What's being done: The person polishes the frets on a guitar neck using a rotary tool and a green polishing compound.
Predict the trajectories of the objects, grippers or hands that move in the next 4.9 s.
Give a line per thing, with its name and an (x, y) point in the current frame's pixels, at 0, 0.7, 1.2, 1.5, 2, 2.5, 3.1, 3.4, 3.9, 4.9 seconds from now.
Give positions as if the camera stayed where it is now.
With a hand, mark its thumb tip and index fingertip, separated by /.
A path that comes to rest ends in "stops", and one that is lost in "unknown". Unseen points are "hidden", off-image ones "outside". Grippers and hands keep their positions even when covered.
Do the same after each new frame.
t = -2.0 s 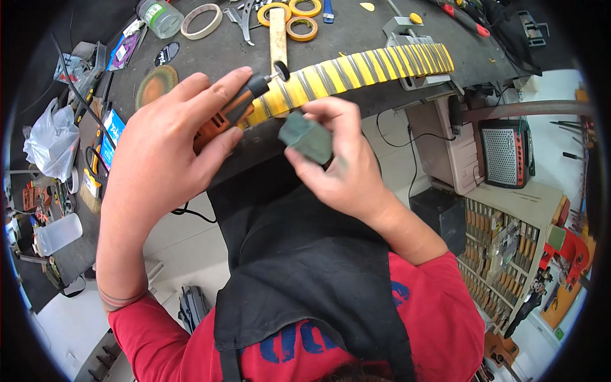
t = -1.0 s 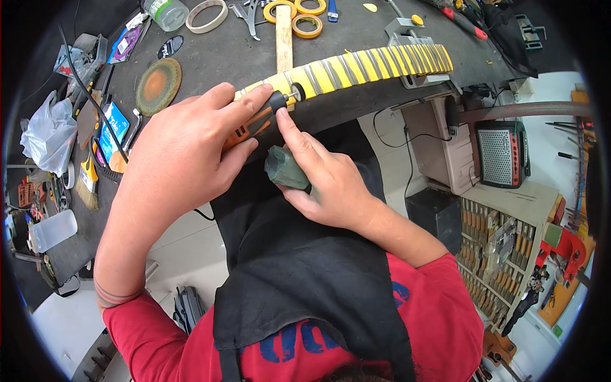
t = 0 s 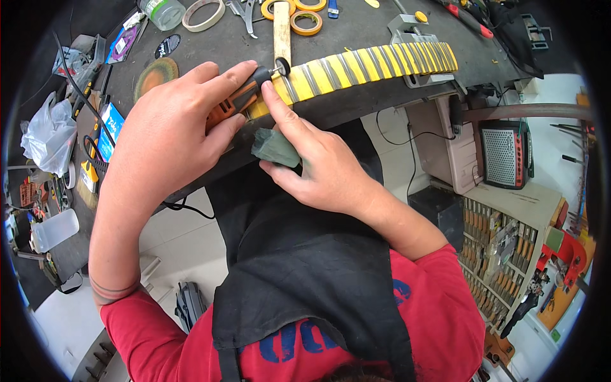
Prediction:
orange and black rotary tool: (230, 105) (234, 115) (240, 133) (242, 136) (220, 106) (229, 138) (226, 138) (227, 141) (230, 144) (219, 119)
green polishing compound block: (276, 148) (279, 160) (285, 177) (285, 180) (288, 141) (310, 138) (270, 176) (273, 181) (272, 184) (263, 163)
left hand: (223, 116)/(248, 66) (226, 128)/(253, 75) (234, 146)/(262, 94) (235, 148)/(264, 97) (218, 120)/(239, 65) (225, 155)/(242, 99) (224, 150)/(240, 102) unknown
right hand: (264, 168)/(269, 78) (271, 180)/(269, 92) (281, 195)/(277, 110) (283, 196)/(279, 112) (272, 158)/(290, 98) (283, 149)/(314, 113) (269, 191)/(258, 117) (272, 196)/(260, 123) (273, 199)/(261, 122) (259, 182)/(251, 98)

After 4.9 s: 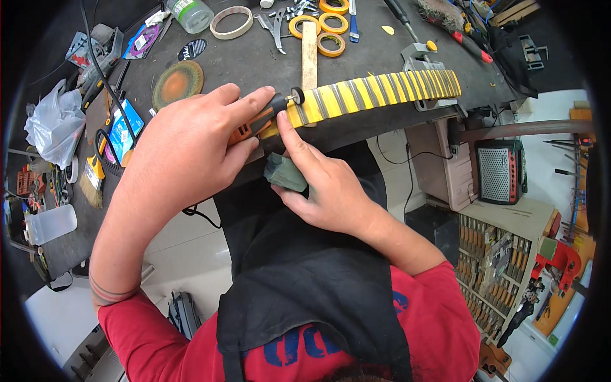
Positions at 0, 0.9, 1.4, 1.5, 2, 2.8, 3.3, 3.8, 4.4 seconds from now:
orange and black rotary tool: (249, 127) (253, 136) (252, 136) (256, 145) (252, 137) (246, 184) (220, 153) (238, 154) (235, 149)
green polishing compound block: (285, 173) (289, 184) (288, 182) (291, 191) (289, 184) (319, 155) (278, 186) (275, 194) (274, 188)
left hand: (241, 139)/(265, 94) (245, 149)/(270, 104) (245, 146)/(270, 102) (247, 155)/(272, 112) (244, 148)/(270, 103) (242, 199)/(263, 141) (214, 166)/(232, 115) (229, 165)/(250, 119) (227, 162)/(249, 117)
right hand: (278, 192)/(282, 110) (283, 202)/(286, 119) (285, 201)/(284, 121) (288, 207)/(286, 128) (283, 201)/(285, 119) (296, 168)/(322, 133) (268, 202)/(267, 140) (272, 208)/(269, 133) (276, 207)/(268, 134)

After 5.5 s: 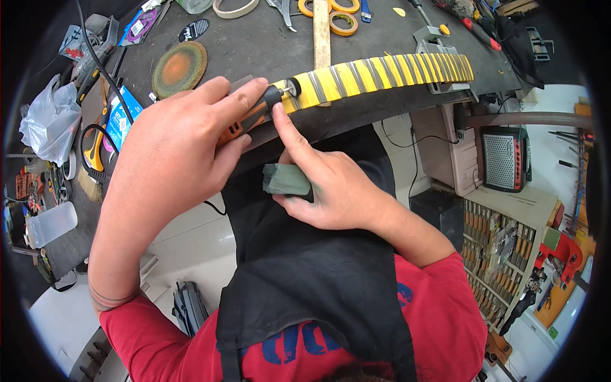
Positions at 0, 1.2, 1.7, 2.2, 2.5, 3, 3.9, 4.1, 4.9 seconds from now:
orange and black rotary tool: (241, 124) (237, 119) (242, 130) (242, 136) (238, 119) (241, 129) (229, 170) (240, 183) (198, 151)
green polishing compound block: (287, 180) (291, 180) (296, 188) (298, 189) (292, 173) (295, 182) (320, 185) (320, 155) (247, 185)
left hand: (230, 134)/(257, 85) (228, 132)/(258, 78) (233, 144)/(266, 84) (233, 147)/(267, 86) (227, 134)/(258, 82) (230, 143)/(262, 86) (225, 191)/(252, 122) (233, 203)/(257, 135) (194, 165)/(211, 112)
right hand: (282, 200)/(276, 102) (288, 199)/(274, 98) (295, 206)/(276, 112) (295, 205)/(277, 113) (290, 194)/(274, 99) (293, 202)/(277, 109) (304, 198)/(318, 143) (298, 170)/(324, 126) (250, 200)/(227, 122)

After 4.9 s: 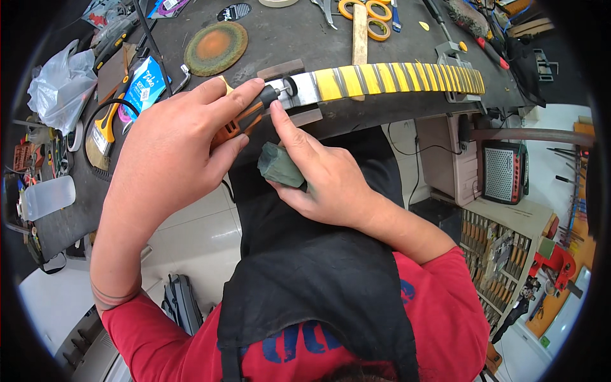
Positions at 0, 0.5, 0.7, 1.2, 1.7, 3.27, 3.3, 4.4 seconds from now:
orange and black rotary tool: (237, 123) (239, 122) (241, 137) (241, 137) (237, 129) (232, 112) (232, 112) (137, 89)
green polishing compound block: (281, 165) (283, 165) (287, 180) (286, 182) (284, 175) (283, 161) (282, 160) (252, 199)
left hand: (230, 138)/(257, 87) (231, 136)/(260, 86) (227, 152)/(263, 96) (227, 156)/(263, 97) (227, 146)/(260, 86) (224, 134)/(258, 75) (224, 133)/(257, 73) (164, 84)/(157, 24)
right hand: (276, 184)/(275, 98) (280, 184)/(277, 97) (284, 196)/(276, 109) (283, 197)/(276, 111) (279, 193)/(274, 103) (280, 187)/(270, 95) (280, 186)/(270, 95) (247, 223)/(208, 154)

